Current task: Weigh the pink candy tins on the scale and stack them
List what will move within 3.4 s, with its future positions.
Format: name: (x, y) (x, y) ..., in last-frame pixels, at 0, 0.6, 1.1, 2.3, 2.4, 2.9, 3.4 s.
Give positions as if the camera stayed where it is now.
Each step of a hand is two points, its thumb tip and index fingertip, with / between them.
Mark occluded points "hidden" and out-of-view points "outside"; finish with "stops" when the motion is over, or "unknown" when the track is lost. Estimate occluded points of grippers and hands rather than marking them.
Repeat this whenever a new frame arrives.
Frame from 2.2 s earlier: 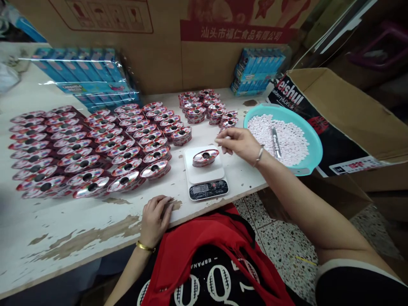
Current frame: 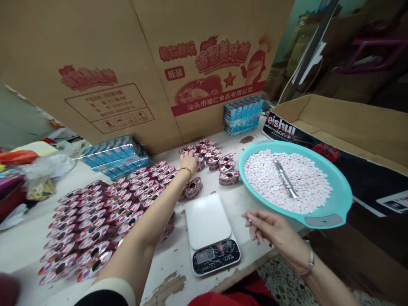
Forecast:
pink oval candy tin: (190, 154) (207, 214) stops
left hand: (199, 162)/(198, 162) (213, 223)/(207, 208) (180, 262)/(180, 258) (188, 284)/(191, 276) (189, 282)/(191, 274) (178, 274)/(179, 268) (192, 255)/(193, 250)
right hand: (250, 214)/(245, 216) (268, 190)/(267, 191) (270, 189)/(270, 190) (206, 214)/(202, 211) (205, 211)/(202, 211) (273, 182)/(276, 180) (208, 214)/(208, 217)

